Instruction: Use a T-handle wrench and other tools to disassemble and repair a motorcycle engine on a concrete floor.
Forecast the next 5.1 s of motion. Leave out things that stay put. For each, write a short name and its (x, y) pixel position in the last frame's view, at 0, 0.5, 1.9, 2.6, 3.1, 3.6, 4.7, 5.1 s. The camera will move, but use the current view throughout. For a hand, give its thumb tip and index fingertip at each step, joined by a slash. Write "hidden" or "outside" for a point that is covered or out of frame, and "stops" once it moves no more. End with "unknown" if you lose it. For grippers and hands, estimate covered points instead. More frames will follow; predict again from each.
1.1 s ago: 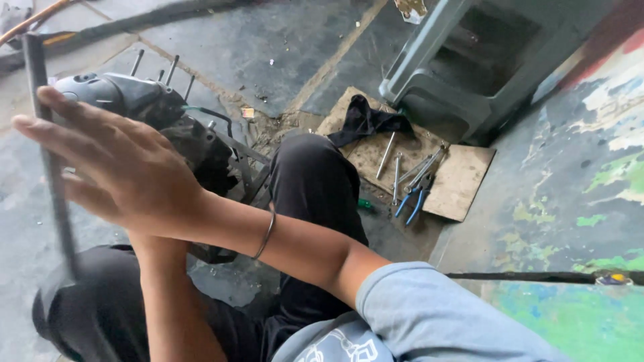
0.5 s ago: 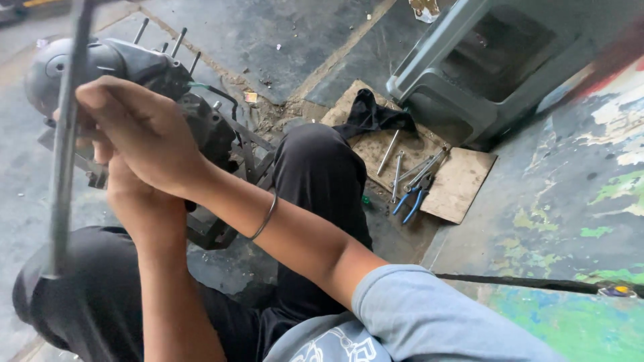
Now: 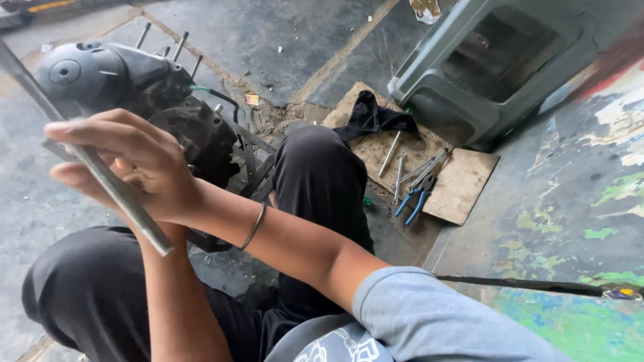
steel T-handle wrench: (84, 151) (94, 141) (141, 82) (138, 109) (74, 117) (132, 101) (117, 79) (1, 95)
left hand: (142, 149)/(128, 136) (165, 150)/(156, 145) (176, 154)/(163, 135) (167, 145)/(150, 130) (164, 143)/(134, 127) (180, 140)/(152, 123) (173, 138)/(154, 127) (146, 144)/(121, 133)
right hand: (65, 177)/(49, 137) (120, 119)/(95, 117) (147, 102)/(146, 90) (118, 123)/(94, 81) (51, 201)/(13, 118) (82, 94)/(130, 17) (100, 116)/(94, 61) (87, 122)/(66, 119)

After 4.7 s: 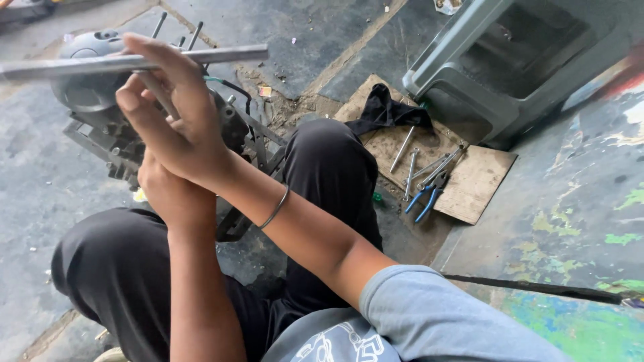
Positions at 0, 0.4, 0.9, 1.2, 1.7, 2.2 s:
steel T-handle wrench: (141, 70) (34, 84) (64, 103) (86, 106) (138, 113) (124, 102)
left hand: (192, 130)/(174, 119) (166, 134)/(143, 123) (156, 137)/(126, 118) (165, 127)/(146, 107) (147, 144)/(165, 126) (190, 130)/(173, 112)
right hand: (124, 106)/(119, 52) (112, 112)/(92, 108) (82, 157)/(71, 159) (30, 295)/(29, 274) (30, 233)/(46, 219) (90, 181)/(119, 130)

